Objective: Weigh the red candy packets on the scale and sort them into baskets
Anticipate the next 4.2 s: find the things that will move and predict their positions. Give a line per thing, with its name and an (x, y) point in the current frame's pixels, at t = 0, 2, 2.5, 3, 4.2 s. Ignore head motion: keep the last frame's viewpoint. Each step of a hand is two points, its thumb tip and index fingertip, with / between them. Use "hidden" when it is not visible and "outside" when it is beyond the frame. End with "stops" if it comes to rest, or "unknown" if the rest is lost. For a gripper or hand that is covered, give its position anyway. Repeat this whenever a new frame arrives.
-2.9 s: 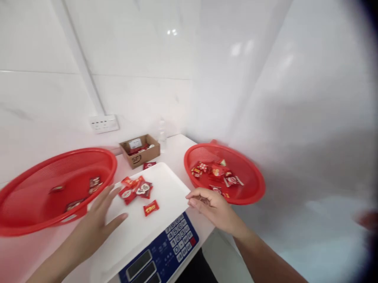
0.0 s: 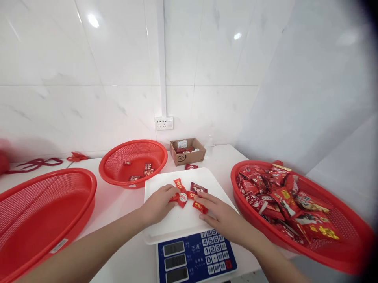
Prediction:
small red plastic basket: (41, 216) hidden hidden (142, 157) (129, 162)
right hand: (201, 214)/(193, 197) (202, 218)/(196, 204) stops

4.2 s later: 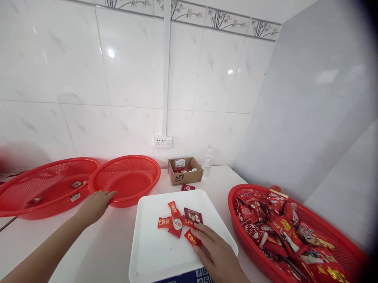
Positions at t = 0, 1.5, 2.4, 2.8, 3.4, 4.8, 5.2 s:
small orange-red candy packet: (192, 238) (192, 238) (192, 238) (191, 241) (140, 181) hidden hidden
small orange-red candy packet: (173, 208) (173, 208) (173, 208) (173, 208) (173, 208) (173, 208) (181, 225)
left hand: (108, 199)/(117, 193) (177, 235)/(182, 224) (177, 230)/(178, 216) (183, 244)/(191, 241) (145, 183)/(147, 181) (149, 183)/(155, 178) (177, 228)/(181, 222)

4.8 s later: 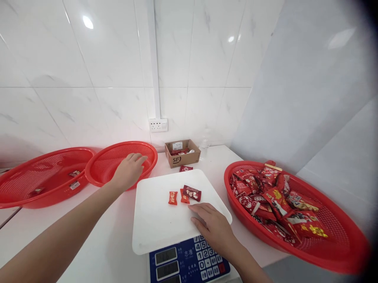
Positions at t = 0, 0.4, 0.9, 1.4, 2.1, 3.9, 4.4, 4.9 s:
dark maroon candy packet: (192, 193) (192, 193) (192, 193) (194, 194) hidden (133, 174) stops
left hand: (144, 167)/(150, 162) (175, 206)/(178, 200) (143, 165)/(142, 159) (189, 201)/(197, 195) (141, 161)/(138, 154) unknown
right hand: (194, 217)/(187, 207) (194, 218)/(187, 208) (194, 218)/(187, 208) (195, 217)/(187, 206) (194, 217)/(187, 207) (250, 201)/(242, 188) (239, 184)/(239, 178) (247, 176)/(242, 166)

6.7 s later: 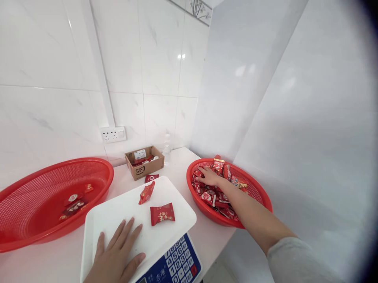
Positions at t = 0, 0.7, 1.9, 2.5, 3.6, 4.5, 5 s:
dark maroon candy packet: hidden hidden hidden (211, 173) (144, 203) (147, 209) (138, 218)
left hand: (139, 250)/(141, 225) (135, 252)/(138, 226) (136, 249)/(139, 226) (137, 250)/(139, 226) (133, 240)/(120, 211) (152, 222)/(150, 197) (164, 223)/(160, 201)

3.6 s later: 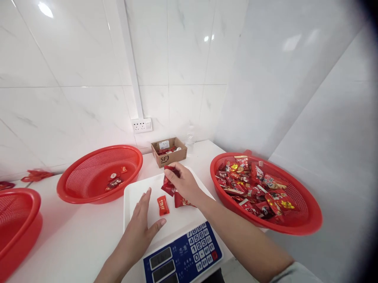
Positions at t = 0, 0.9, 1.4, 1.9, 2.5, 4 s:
large bright red candy packet: (178, 175) (178, 175) (178, 175) (178, 175) (178, 175) (169, 185)
dark maroon candy packet: (169, 186) (172, 192) (164, 198) (156, 204) (152, 202) hidden
dark red candy packet: hidden hidden (235, 193) (248, 193) (215, 193) hidden
left hand: (160, 214)/(150, 190) (176, 204)/(174, 182) (188, 206)/(183, 187) (151, 220)/(157, 201) (153, 221)/(159, 221) (181, 216)/(178, 191)
right hand: (164, 170)/(165, 173) (231, 185)/(232, 184) (229, 190)/(230, 190) (238, 187)/(239, 184) (214, 194)/(212, 182) (231, 200)/(227, 191)

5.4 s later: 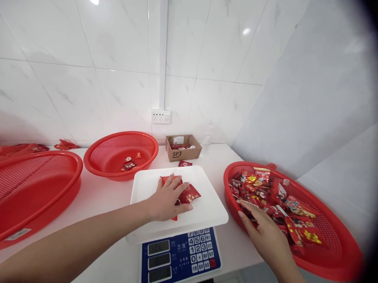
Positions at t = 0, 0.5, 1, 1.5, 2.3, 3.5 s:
small orange-red candy packet: (175, 217) (181, 215) (187, 212) stops
left hand: (193, 209)/(190, 185) (192, 207)/(194, 188) (190, 226)/(194, 196) (185, 214)/(181, 180) (179, 199)/(177, 175) (85, 176)/(85, 169)
right hand: (241, 212)/(239, 202) (241, 212)/(239, 202) (221, 210)/(217, 198) (192, 205)/(185, 193) (201, 206)/(197, 191) (231, 214)/(229, 202)

